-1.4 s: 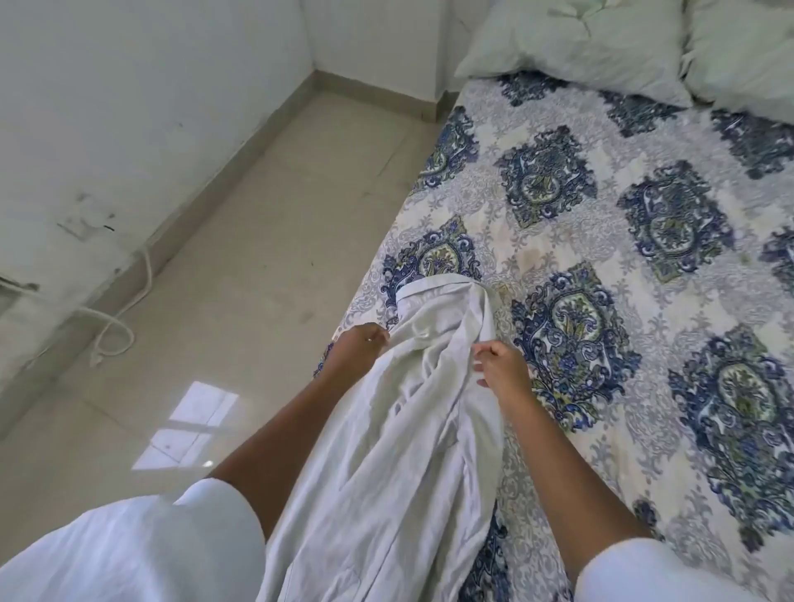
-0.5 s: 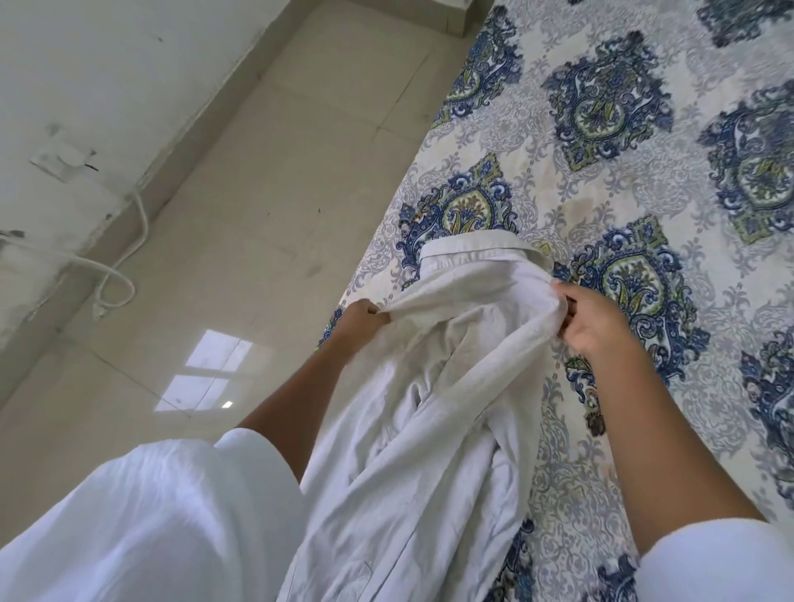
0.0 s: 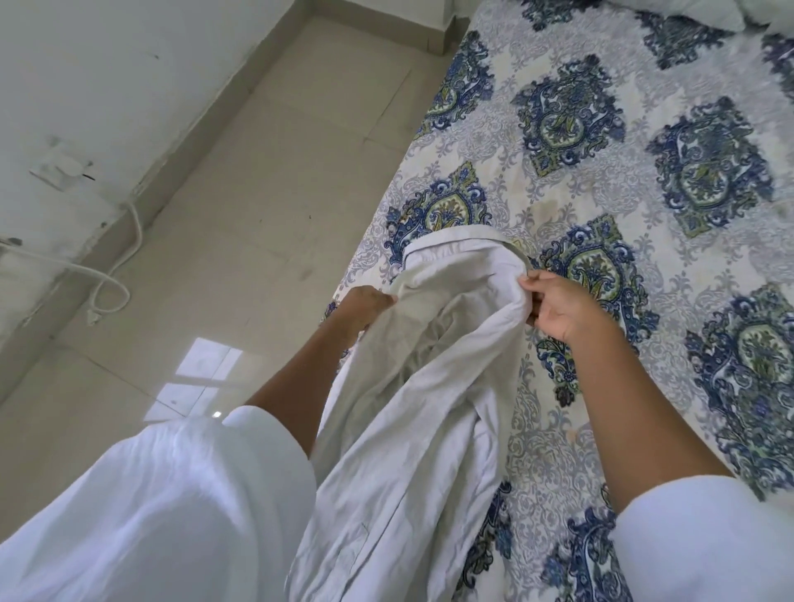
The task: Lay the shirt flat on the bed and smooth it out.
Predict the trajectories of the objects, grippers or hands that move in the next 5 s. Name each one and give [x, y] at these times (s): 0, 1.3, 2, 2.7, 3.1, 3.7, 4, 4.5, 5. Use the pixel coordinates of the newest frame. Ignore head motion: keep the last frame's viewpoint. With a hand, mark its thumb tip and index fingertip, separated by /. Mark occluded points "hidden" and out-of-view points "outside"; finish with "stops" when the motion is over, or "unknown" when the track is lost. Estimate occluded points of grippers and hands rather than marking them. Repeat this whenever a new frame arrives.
white long-sleeved shirt: [419, 410] hidden hidden outside outside [679, 554] [623, 448] [577, 427] [595, 428]

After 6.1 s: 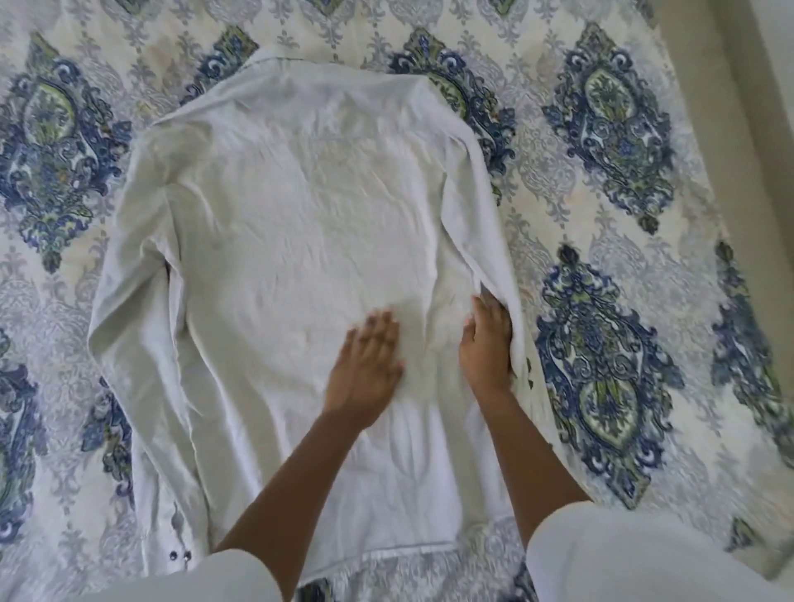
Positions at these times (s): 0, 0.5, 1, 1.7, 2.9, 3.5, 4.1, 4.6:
white long-sleeved shirt: [323, 304] [329, 308] [336, 290] [344, 300] [345, 323] [336, 341] [336, 324] [329, 327]
left hand: [397, 361]/[385, 329] [454, 392]/[434, 357] [455, 398]/[445, 355] [444, 525]/[442, 461] [262, 528]/[259, 509] [4, 588]/outside [214, 536]/[203, 526] [222, 560]/[221, 540]
right hand: [469, 321]/[474, 297] [505, 323]/[517, 286] [494, 361]/[505, 341] [515, 440]/[540, 425] [369, 481]/[363, 477] [294, 497]/[283, 498] [324, 469]/[309, 464] [338, 496]/[324, 494]

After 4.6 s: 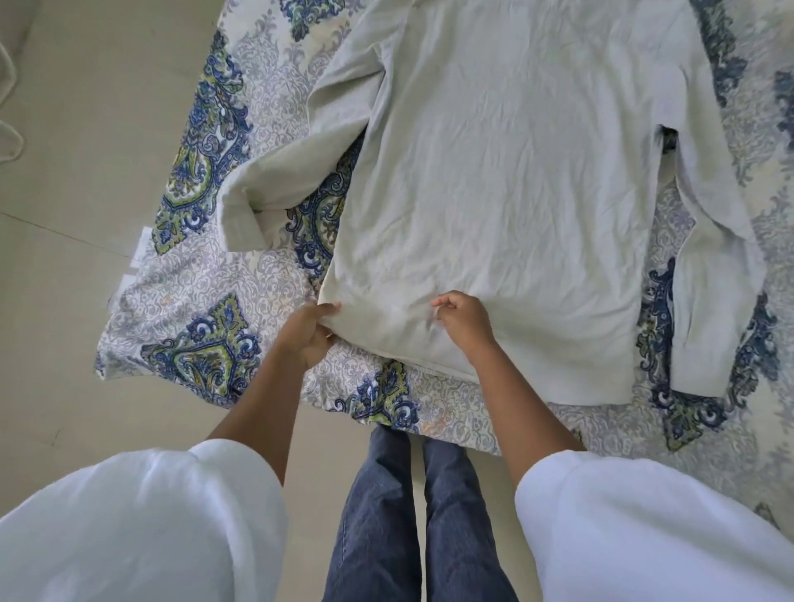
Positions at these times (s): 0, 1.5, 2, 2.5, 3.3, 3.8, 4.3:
white long-sleeved shirt: [509, 168] [507, 224] [508, 205] [515, 189] [510, 178] [505, 180] [498, 179]
left hand: [342, 310]/[339, 302] [454, 386]/[460, 382] [462, 388]/[471, 387] [407, 371]/[406, 364] [392, 283]/[373, 244] [405, 205]/[386, 168] [433, 122]/[409, 89]
right hand: [444, 310]/[430, 306] [480, 387]/[482, 385] [472, 391]/[475, 395] [534, 394]/[529, 392] [526, 316]/[550, 292] [563, 242]/[581, 220] [578, 152]/[592, 133]

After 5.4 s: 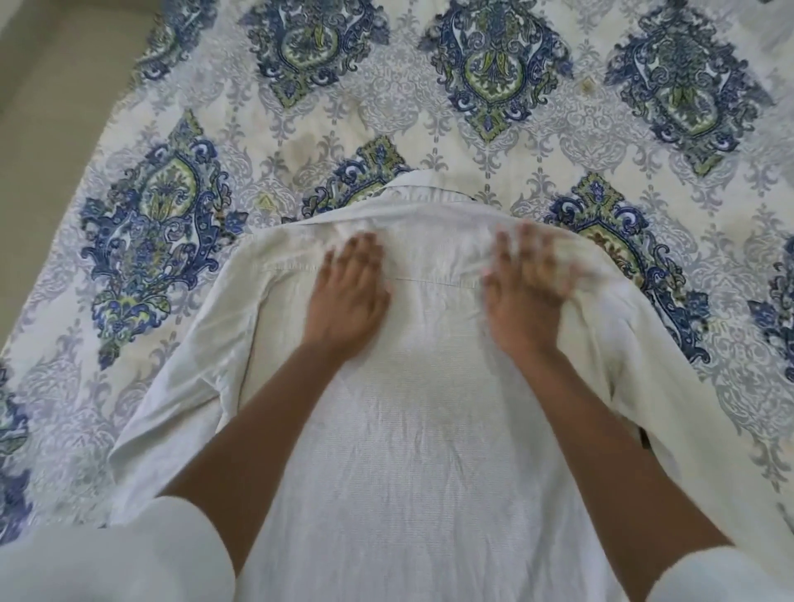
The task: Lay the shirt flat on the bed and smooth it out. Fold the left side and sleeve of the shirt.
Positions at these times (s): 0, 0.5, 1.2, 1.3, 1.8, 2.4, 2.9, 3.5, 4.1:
white long-sleeved shirt: [428, 447] [422, 445] [427, 530] [425, 557] [423, 540] [382, 534] [359, 491] [385, 462] [377, 451]
left hand: [388, 281]/[371, 235] [415, 331]/[406, 281] [338, 572]/[306, 498] outside/[301, 519] [43, 556]/[53, 531] outside [46, 411]/[80, 451] [150, 390]/[146, 399] [118, 303]/[114, 323]
right hand: [489, 270]/[501, 228] [468, 312]/[477, 273] [535, 541]/[543, 486] [489, 572]/[486, 506] [279, 555]/[264, 530] [234, 360]/[230, 330] [221, 268]/[209, 227] [246, 280]/[224, 260] [230, 241]/[224, 240]

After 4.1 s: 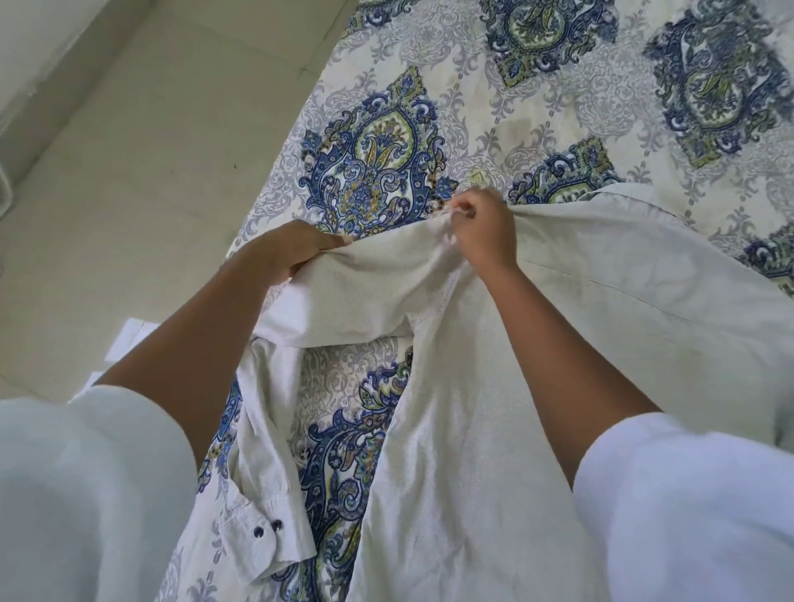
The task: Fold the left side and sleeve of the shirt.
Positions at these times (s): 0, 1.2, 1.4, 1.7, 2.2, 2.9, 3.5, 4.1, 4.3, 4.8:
white long-sleeved shirt: [571, 428] [562, 416] [560, 415] [562, 421] [582, 429] [561, 440] [621, 451] [616, 445] [612, 428] [610, 420]
left hand: [352, 240]/[340, 256] [468, 208]/[467, 206] [468, 211]/[467, 204] [478, 206]/[479, 209] [509, 228]/[504, 200] [722, 402]/[697, 355] outside outside outside [781, 368]/outside
right hand: [459, 209]/[449, 206] [536, 198]/[520, 201] [543, 210]/[532, 194] [503, 227]/[498, 222] [550, 253]/[538, 240] outside outside outside outside outside/[787, 382]

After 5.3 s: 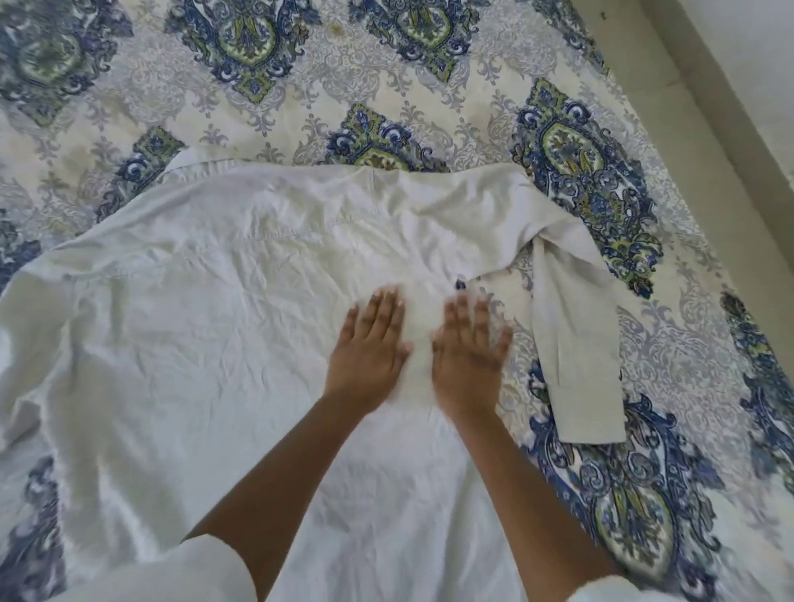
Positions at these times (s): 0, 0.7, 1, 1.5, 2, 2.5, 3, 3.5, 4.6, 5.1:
white long-sleeved shirt: [267, 391] [280, 417] [278, 416] [289, 436] [301, 442] [282, 445] [251, 469] [214, 447] [14, 535] outside
left hand: [405, 339]/[392, 298] [471, 559]/[465, 491] outside/[468, 531] outside outside outside outside outside outside outside
right hand: [441, 334]/[457, 302] [538, 584]/[541, 557] outside/[576, 585] [428, 581]/[425, 558] outside/[234, 599] outside outside outside outside outside

